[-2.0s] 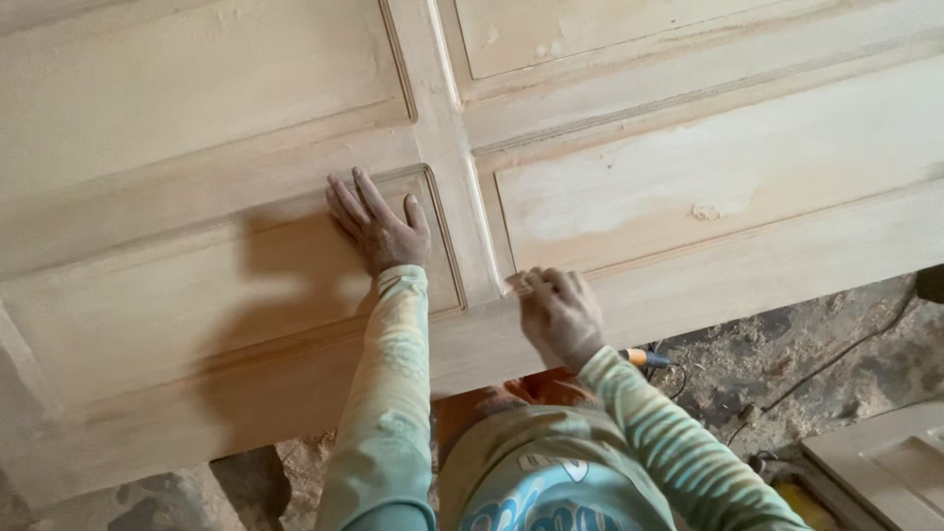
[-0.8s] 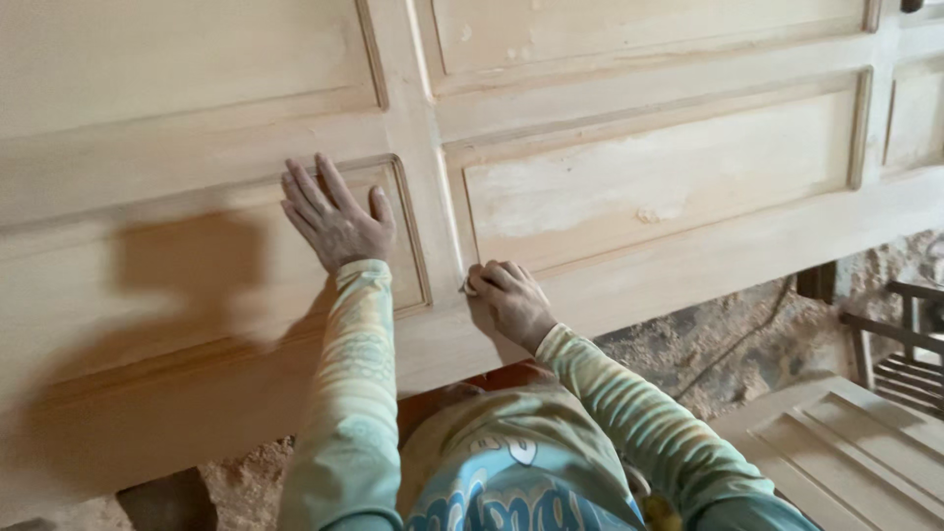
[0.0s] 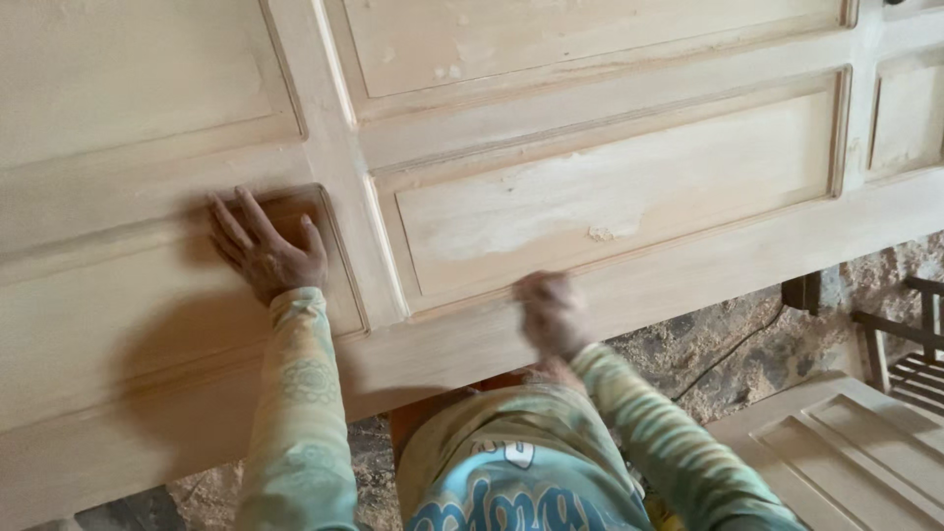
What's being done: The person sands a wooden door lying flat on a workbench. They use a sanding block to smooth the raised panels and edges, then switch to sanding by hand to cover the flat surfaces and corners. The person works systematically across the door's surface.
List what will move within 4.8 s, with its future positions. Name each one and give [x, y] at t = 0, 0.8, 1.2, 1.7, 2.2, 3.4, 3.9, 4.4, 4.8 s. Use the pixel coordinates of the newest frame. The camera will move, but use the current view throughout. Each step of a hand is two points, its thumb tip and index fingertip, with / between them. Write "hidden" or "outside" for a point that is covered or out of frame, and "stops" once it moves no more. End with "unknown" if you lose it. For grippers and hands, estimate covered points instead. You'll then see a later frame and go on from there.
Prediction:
small folded piece of sandpaper: [522, 289] [611, 269] [650, 255] [762, 222] [820, 217] [491, 302] [372, 345] [345, 288] [341, 290]
left hand: [307, 219]/[238, 187] [302, 231]/[243, 198] [541, 210]/[518, 171] [604, 196]/[597, 147] [607, 192]/[595, 148] [377, 376]/[337, 344] [316, 399]/[271, 374] [350, 296]/[330, 276] [354, 291]/[329, 278]
right hand: [518, 303]/[503, 296] [615, 276]/[601, 274] [661, 266]/[646, 264] [771, 233]/[757, 225] [822, 221]/[811, 212] [505, 309]/[492, 300] [368, 337]/[375, 328] [431, 223]/[437, 211] [463, 177]/[497, 148]

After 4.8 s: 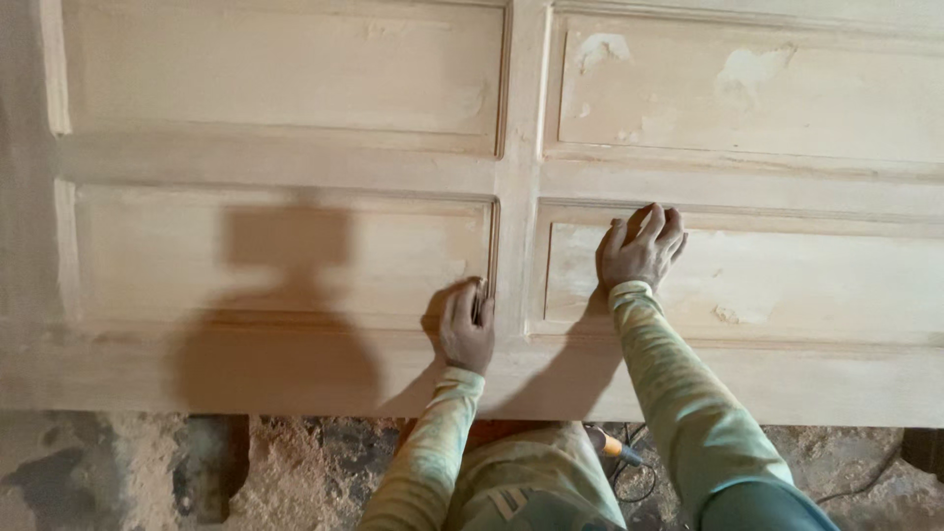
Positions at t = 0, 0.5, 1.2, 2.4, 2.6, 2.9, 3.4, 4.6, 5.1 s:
small folded piece of sandpaper: [481, 291] [497, 215] [487, 259] [494, 269] [491, 249] [488, 283] [484, 274] [476, 313] [420, 337]
left hand: [491, 294]/[474, 276] [503, 250]/[494, 223] [494, 277]/[490, 250] [511, 308]/[492, 275] [523, 290]/[487, 254] [526, 339]/[487, 292] [536, 332]/[482, 281] [276, 344]/[227, 363] [276, 345]/[222, 362]
right hand: [616, 222]/[655, 205] [615, 224]/[651, 206] [614, 220]/[651, 202] [616, 222]/[651, 204] [613, 220]/[651, 202] [617, 223]/[654, 207] [614, 223]/[651, 206] [487, 324]/[475, 318] [429, 352]/[418, 339]

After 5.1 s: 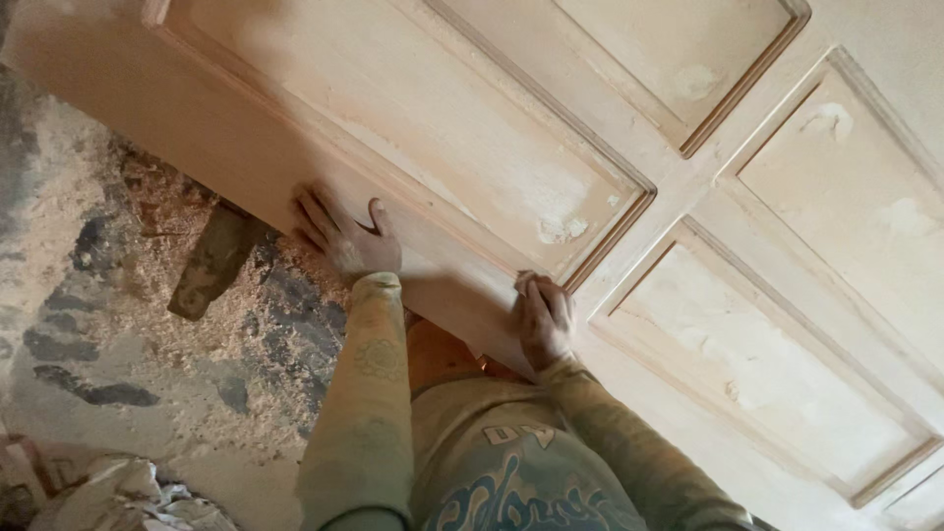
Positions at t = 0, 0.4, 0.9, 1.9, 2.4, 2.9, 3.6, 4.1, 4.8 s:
small folded piece of sandpaper: [525, 279] [515, 274] [484, 257] [299, 158] [158, 59] [344, 166] [397, 195] [158, 42] [144, 10]
left hand: [375, 199]/[313, 183] [375, 200]/[312, 185] [365, 199]/[309, 183] [116, 27]/outside [90, 18]/outside [106, 25]/outside [93, 7]/outside [104, 22]/outside [93, 23]/outside
right hand: [525, 296]/[524, 280] [521, 294]/[513, 279] [493, 276]/[485, 257] [304, 170]/[291, 166] [193, 67]/[180, 70] [347, 171]/[360, 175] [363, 193]/[352, 181] [166, 40]/[180, 29] [151, 19]/[156, 1]

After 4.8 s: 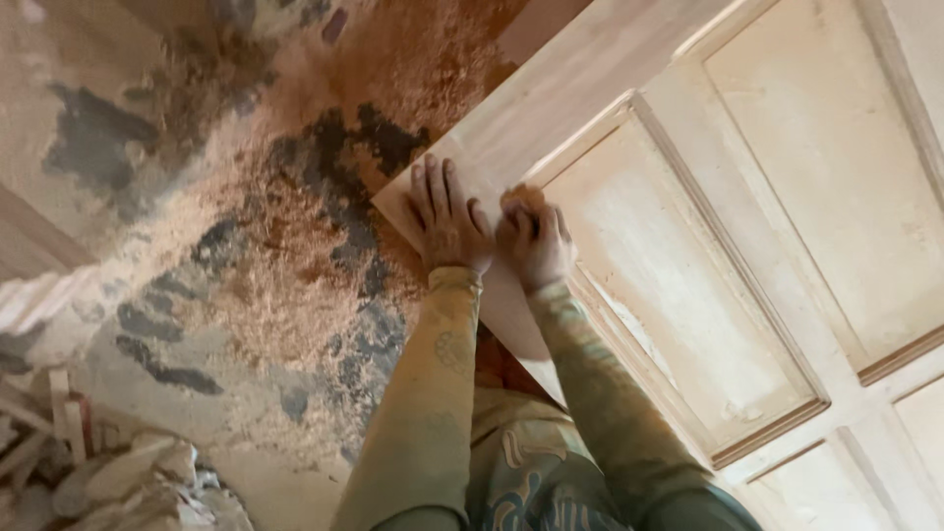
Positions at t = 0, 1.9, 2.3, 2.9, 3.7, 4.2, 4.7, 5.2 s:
small folded piece of sandpaper: [518, 205] [582, 281] [649, 363] [714, 447] [641, 342] [530, 209] [525, 194] [648, 357]
left hand: [472, 203]/[445, 166] [483, 191]/[450, 154] [486, 196]/[459, 158] [477, 200]/[452, 167] [477, 194]/[450, 161] [473, 195]/[449, 159] [474, 194]/[449, 158] [486, 188]/[455, 153]
right hand: [522, 214]/[529, 201] [595, 305]/[591, 290] [654, 378]/[650, 365] [718, 450]/[725, 447] [643, 348]/[634, 336] [534, 231]/[534, 210] [528, 221]/[525, 207] [644, 357]/[646, 343]

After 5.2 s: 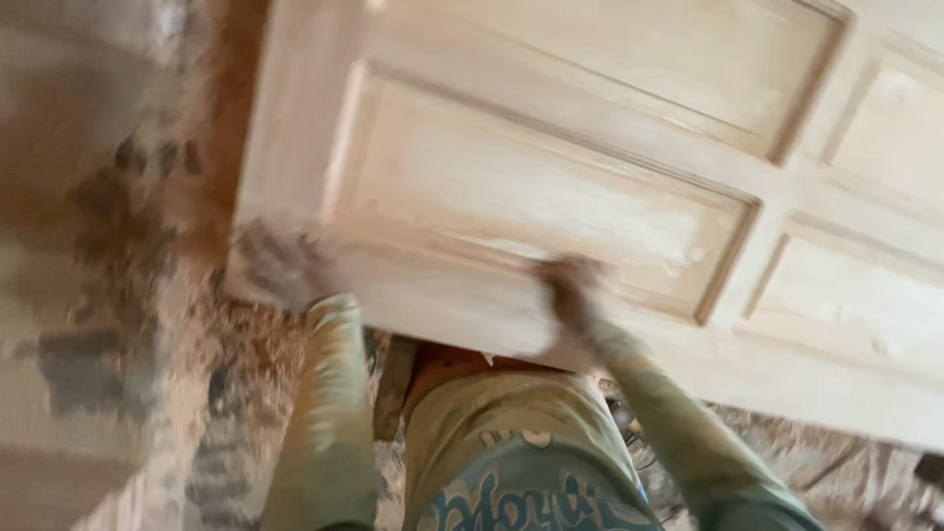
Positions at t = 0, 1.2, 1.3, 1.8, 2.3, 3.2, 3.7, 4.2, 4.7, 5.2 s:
small folded piece of sandpaper: [546, 270] [768, 207] [768, 207] [679, 157] [591, 134] [391, 78] [446, 90] [398, 69] [486, 113] [426, 89]
left hand: [299, 225]/[252, 215] [516, 209]/[488, 169] [516, 209]/[487, 169] [517, 203]/[481, 164] [513, 204]/[479, 165] [501, 209]/[468, 171] [445, 212]/[412, 173] [258, 160]/[219, 158] [263, 161]/[231, 168] [260, 162]/[234, 172]
right hand: [543, 272]/[535, 259] [763, 207]/[767, 213] [757, 208]/[761, 204] [681, 171]/[684, 151] [583, 140]/[588, 125] [400, 90]/[396, 63] [460, 96]/[453, 75] [410, 80]/[410, 59] [481, 112]/[483, 94] [432, 97]/[434, 74]

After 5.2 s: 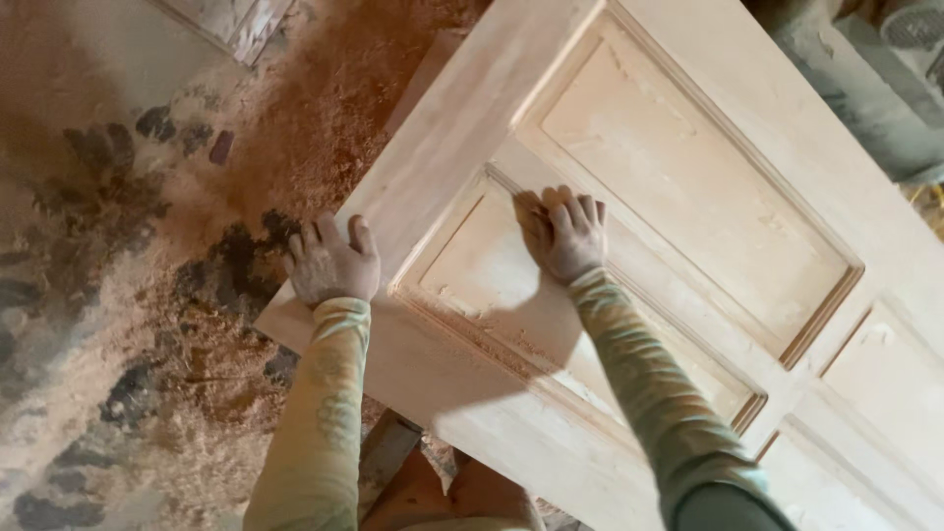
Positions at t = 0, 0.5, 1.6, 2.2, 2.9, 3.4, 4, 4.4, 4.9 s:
small folded piece of sandpaper: [540, 211] [533, 203] [546, 230] [523, 201] [509, 188] [465, 151] [427, 233] [433, 225] [472, 170]
right hand: [541, 219]/[554, 203] [532, 217]/[544, 207] [527, 230]/[528, 229] [526, 212]/[528, 206] [515, 199]/[528, 187] [465, 168]/[469, 161] [421, 233]/[427, 222] [425, 208]/[429, 204] [444, 188]/[447, 186]

